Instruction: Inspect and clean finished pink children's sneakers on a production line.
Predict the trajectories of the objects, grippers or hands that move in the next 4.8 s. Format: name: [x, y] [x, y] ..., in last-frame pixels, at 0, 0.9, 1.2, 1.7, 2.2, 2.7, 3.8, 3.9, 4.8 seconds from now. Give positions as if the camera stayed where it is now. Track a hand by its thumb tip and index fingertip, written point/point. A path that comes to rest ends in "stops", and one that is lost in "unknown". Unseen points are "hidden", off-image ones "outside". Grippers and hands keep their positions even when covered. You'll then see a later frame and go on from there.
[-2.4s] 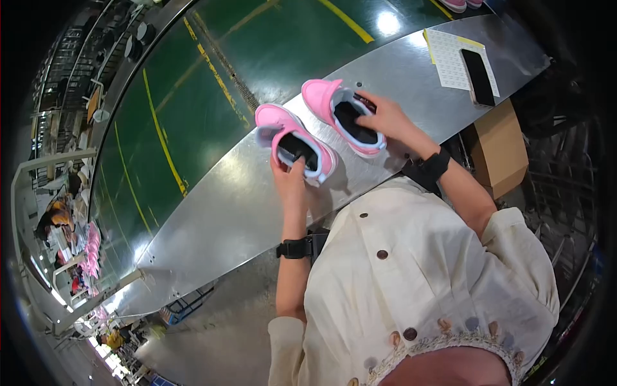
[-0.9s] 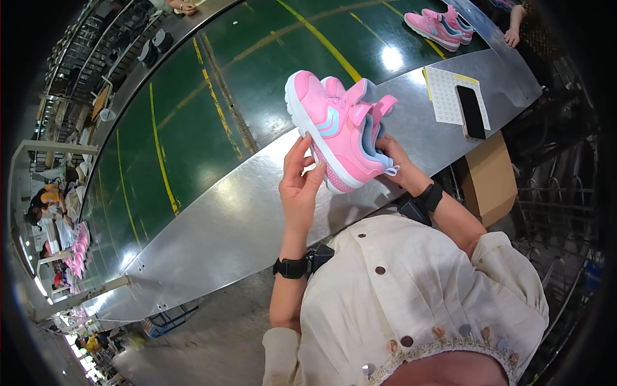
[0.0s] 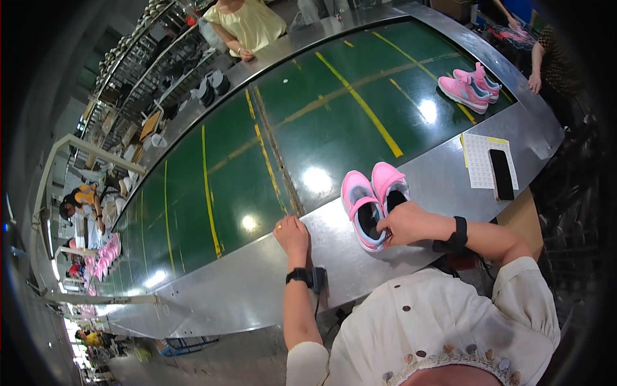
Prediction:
pink children's sneaker: [363, 209] [370, 38] [336, 40] stops
pink children's sneaker: [391, 191] [352, 54] [312, 47] stops
pink children's sneaker: [463, 94] [463, 94] [463, 94] [460, 94] [425, 118] [391, 198] [412, 194] stops
pink children's sneaker: [479, 82] [479, 82] [479, 82] [475, 83] [448, 109] [412, 181] [419, 190] [423, 193] [418, 205]
small dark thread snips: hidden hidden [441, 81] [437, 114] [428, 158] [411, 215] [451, 176] [446, 173] [440, 202]
left hand: [296, 220]/[295, 218] [307, 229]/[306, 228] [299, 230]/[296, 230] [306, 227]/[301, 226] [322, 211]/[314, 206] [392, 197]/[379, 182] [415, 167]/[394, 148] [426, 176]/[412, 150] [419, 182]/[412, 174]
right hand: [389, 243]/[384, 230] [352, 41]/[349, 45] [441, 89]/[443, 83] [474, 104]/[480, 99] [435, 119]/[440, 114] [414, 223]/[412, 213] [441, 186]/[439, 176] [437, 184]/[436, 172] [431, 209]/[432, 196]

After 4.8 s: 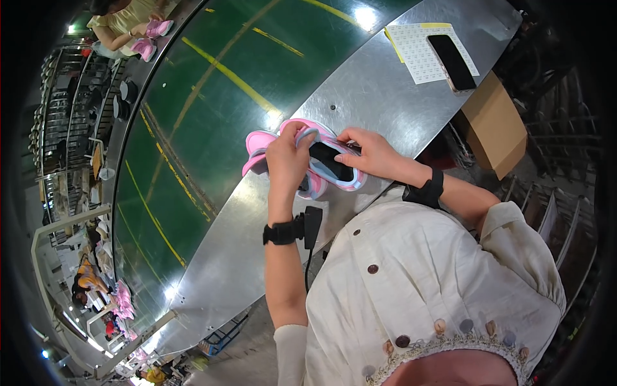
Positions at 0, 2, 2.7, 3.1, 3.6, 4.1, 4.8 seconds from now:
pink children's sneaker: [281, 164] [281, 164] [300, 158] [292, 159] [299, 124] [304, 136] [278, 62]
pink children's sneaker: [326, 154] [330, 137] [338, 122] [331, 122] [334, 89] [333, 112] [321, 74]
small dark thread snips: [351, 146] [368, 116] hidden hidden [371, 96] [361, 105] hidden
left hand: [311, 133]/[302, 125] [295, 145]/[259, 129] [302, 184]/[297, 170] [290, 184]/[298, 169] [312, 175]/[285, 147] [311, 164]/[296, 147] [255, 172]/[248, 169]
right hand: [340, 158]/[340, 140] [358, 139]/[366, 124] [362, 122]/[349, 120] [355, 129]/[339, 121] [357, 113]/[353, 100] [356, 112]/[355, 102] [288, 60]/[298, 65]

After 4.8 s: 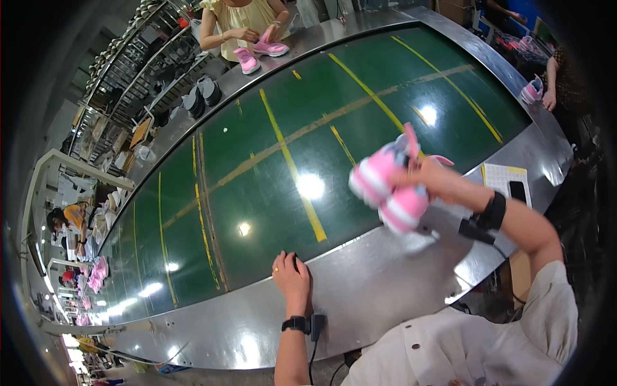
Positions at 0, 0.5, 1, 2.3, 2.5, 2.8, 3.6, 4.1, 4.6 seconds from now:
pink children's sneaker: [381, 172] [354, 63] [339, 65] stops
pink children's sneaker: [413, 201] [334, 79] [323, 82] stops
small dark thread snips: hidden hidden [406, 157] [415, 253] [416, 256] [418, 252] stops
left hand: [298, 261]/[292, 254] [306, 265]/[299, 256] [309, 251]/[299, 245] [302, 246]/[295, 242] [302, 246]/[296, 242] [304, 240]/[298, 237] [311, 239]/[304, 236] stops
right hand: [394, 178]/[398, 185] [336, 49]/[334, 50] [394, 156]/[394, 165] [416, 257]/[419, 255] [417, 260]/[419, 258] [418, 257]/[422, 255] [423, 253]/[425, 252] stops

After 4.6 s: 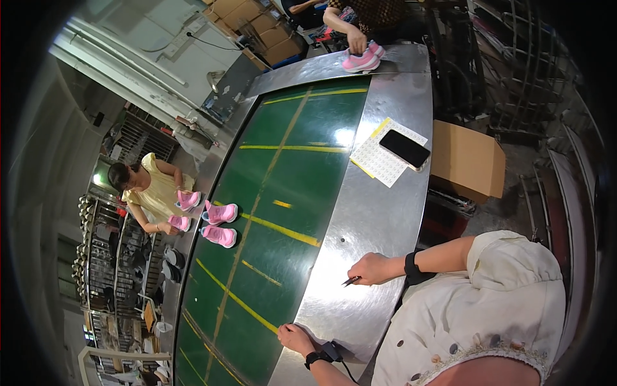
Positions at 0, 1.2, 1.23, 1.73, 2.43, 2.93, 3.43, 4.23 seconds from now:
pink children's sneaker: [361, 63] [317, 107] [317, 108] [318, 119] [335, 271] [341, 273] [349, 270] [373, 284]
pink children's sneaker: [373, 50] [324, 90] [321, 91] [332, 101] [332, 236] stops
small dark thread snips: [352, 281] hidden hidden hidden [372, 272] [362, 273] [354, 236] [351, 252]
left hand: [288, 326]/[287, 327] [292, 331]/[292, 333] [292, 332]/[291, 333] [299, 328]/[296, 328] [343, 263]/[326, 264] [307, 261]/[313, 265] [300, 262]/[308, 261] [326, 251]/[329, 260]
right hand: [354, 283]/[357, 278] [341, 119]/[333, 110] [340, 118]/[332, 109] [335, 127]/[335, 118] [380, 268]/[371, 265] [368, 279]/[359, 278] [354, 258]/[348, 261] [357, 262]/[342, 253]

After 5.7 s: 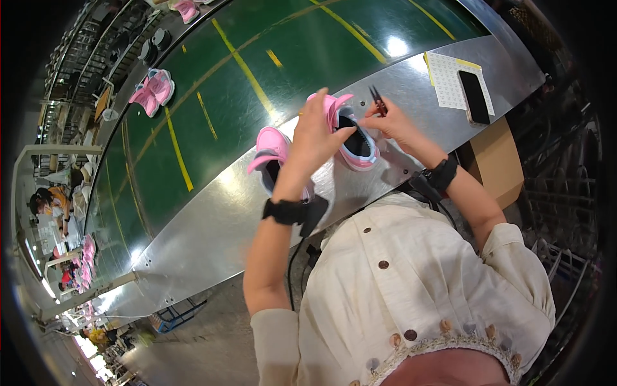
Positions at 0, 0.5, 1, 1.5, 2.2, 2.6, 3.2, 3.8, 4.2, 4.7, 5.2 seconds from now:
pink children's sneaker: [278, 164] [278, 164] [278, 164] [278, 164] [278, 164] [278, 164] [278, 164] [278, 164] [278, 164] [339, 122] [326, 31]
pink children's sneaker: [347, 132] [343, 137] [345, 136] [347, 136] [348, 137] [352, 132] [353, 133] [356, 129] [355, 126] [368, 116] [325, 61]
small dark thread snips: [378, 101] [370, 118] [366, 112] [345, 111] [343, 113] [361, 103] [349, 105] [398, 119] [391, 134] [365, 142] [328, 36]
left hand: [343, 119]/[322, 90] [322, 103]/[320, 106] [321, 105]/[322, 104] [318, 111]/[321, 105] [319, 111]/[321, 106] [324, 106]/[325, 108] [342, 99]/[335, 106] [342, 106]/[325, 96] [245, 174]/[249, 164] [291, 126]/[286, 120] [265, 145]/[254, 145]
right hand: [362, 118]/[369, 110] [354, 136]/[361, 125] [363, 119]/[361, 113] [349, 115]/[345, 112] [349, 115]/[345, 114] [364, 112]/[358, 104] [353, 123]/[350, 114] [396, 121]/[399, 112] [382, 138]/[388, 133] [366, 153]/[358, 141] [318, 29]/[323, 32]

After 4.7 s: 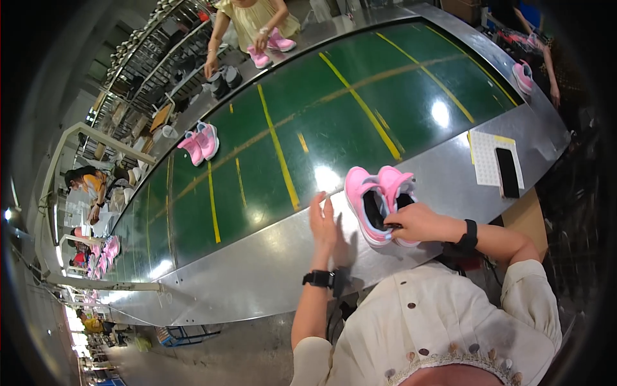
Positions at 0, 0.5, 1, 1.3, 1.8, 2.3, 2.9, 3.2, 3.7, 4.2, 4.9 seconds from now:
pink children's sneaker: [367, 206] [367, 107] [327, 62] [320, 69] stops
pink children's sneaker: [399, 198] [365, 136] [311, 75] [301, 80] stops
small dark thread snips: [391, 226] [369, 112] [415, 124] [438, 131] [464, 141] [463, 142] [474, 137] [471, 136] [473, 136] [477, 133] hidden
left hand: [325, 202]/[322, 194] [301, 211]/[291, 209] unknown
right hand: [390, 237]/[385, 223] [360, 105]/[364, 107] [307, 68]/[300, 71] [360, 139]/[357, 142] [457, 143]/[453, 140] [457, 141]/[455, 139] [468, 138]/[467, 134] [467, 137]/[465, 134] [469, 137]/[468, 133] [473, 135]/[471, 131] [472, 138]/[469, 137]

